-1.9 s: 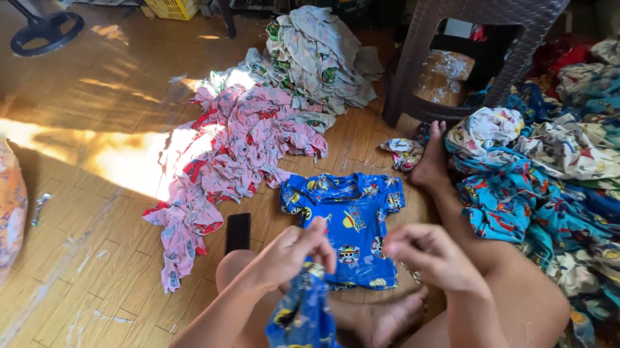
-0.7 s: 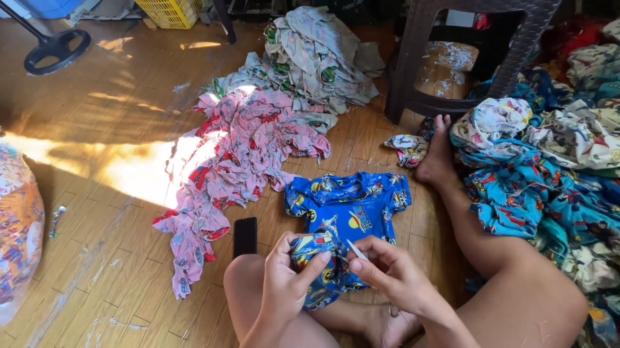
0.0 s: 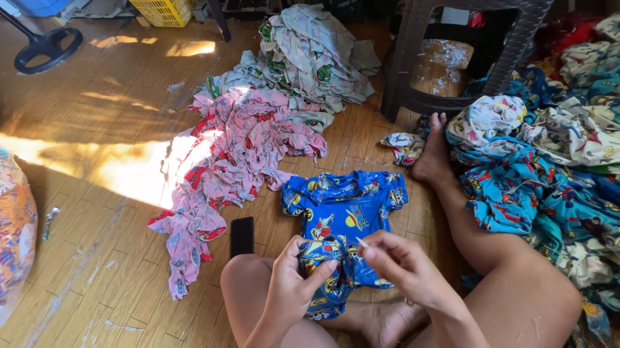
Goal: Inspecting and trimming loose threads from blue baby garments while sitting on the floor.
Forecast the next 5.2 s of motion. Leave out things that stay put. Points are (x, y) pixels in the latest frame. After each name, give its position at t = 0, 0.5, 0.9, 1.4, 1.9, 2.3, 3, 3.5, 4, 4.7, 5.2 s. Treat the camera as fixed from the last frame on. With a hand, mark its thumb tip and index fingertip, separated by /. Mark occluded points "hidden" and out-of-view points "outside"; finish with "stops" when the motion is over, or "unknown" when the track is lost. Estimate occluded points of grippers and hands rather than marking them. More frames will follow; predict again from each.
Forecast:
blue cartoon-print baby shirt: (325, 271) (328, 269) (335, 273) (346, 273) (317, 270) (307, 259) (311, 261) (319, 269) (312, 261) (317, 268) (354, 273)
small metal scissors: (365, 246) (352, 262) (371, 256) (394, 249) (376, 254) (361, 258) (359, 259) (382, 249) (357, 257) (361, 249) hidden
left hand: (334, 266)/(326, 251) (336, 270)/(329, 254) (339, 276)/(331, 255) (326, 282)/(329, 271) (325, 256)/(317, 238) (329, 255)/(316, 244) (333, 259)/(322, 246) (335, 260)/(326, 244) (329, 256)/(318, 242) (340, 261)/(330, 249) (272, 329)/(273, 304)
right hand: (368, 252)/(359, 258) (353, 264)/(346, 273) (362, 266)/(353, 252) (376, 233)/(373, 237) (360, 253)/(350, 244) (352, 269)/(352, 261) (351, 270)/(351, 265) (376, 244)/(369, 247) (354, 266)/(353, 274) (368, 251)/(365, 269) (450, 209)/(455, 209)

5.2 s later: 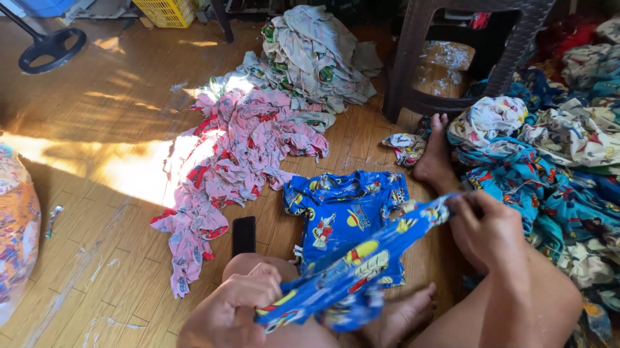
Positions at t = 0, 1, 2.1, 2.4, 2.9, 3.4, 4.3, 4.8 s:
blue cartoon-print baby shirt: (354, 271) (342, 277) (319, 249) (326, 255) (326, 253) (323, 254) (323, 268) (243, 272)
small metal scissors: hidden hidden (364, 255) (365, 254) (363, 256) (364, 256) (342, 232) (332, 221)
left hand: (273, 325)/(274, 300) (321, 265)/(318, 249) (336, 257)/(323, 235) (339, 260)/(326, 239) (343, 261)/(328, 239) (339, 259)/(324, 238) (328, 278)/(320, 272) (216, 261)/(203, 238)
right hand: (450, 208)/(455, 208) (377, 253)/(370, 239) (358, 267)/(355, 263) (360, 266)/(357, 264) (358, 266)/(355, 270) (357, 267)/(356, 268) (352, 271)/(347, 250) (307, 217)/(305, 203)

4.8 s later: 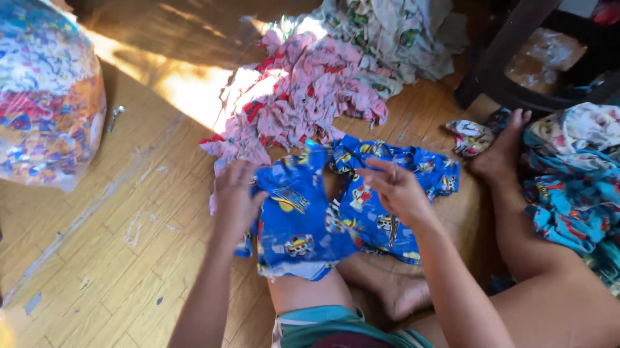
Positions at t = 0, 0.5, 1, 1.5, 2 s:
blue cartoon-print baby shirt: (294, 217) (287, 247) (330, 196) (408, 119) (386, 190)
small metal scissors: (394, 193) (323, 232) (469, 155) (528, 176) hidden
left hand: (272, 201)/(265, 176) (282, 276)/(255, 269) (251, 174)/(250, 149) (323, 127)/(319, 132) (339, 214)/(338, 209)
right hand: (371, 182)/(370, 169) (323, 240)/(325, 233) (433, 151)/(421, 136) (506, 158)/(497, 144) (414, 237)/(422, 238)

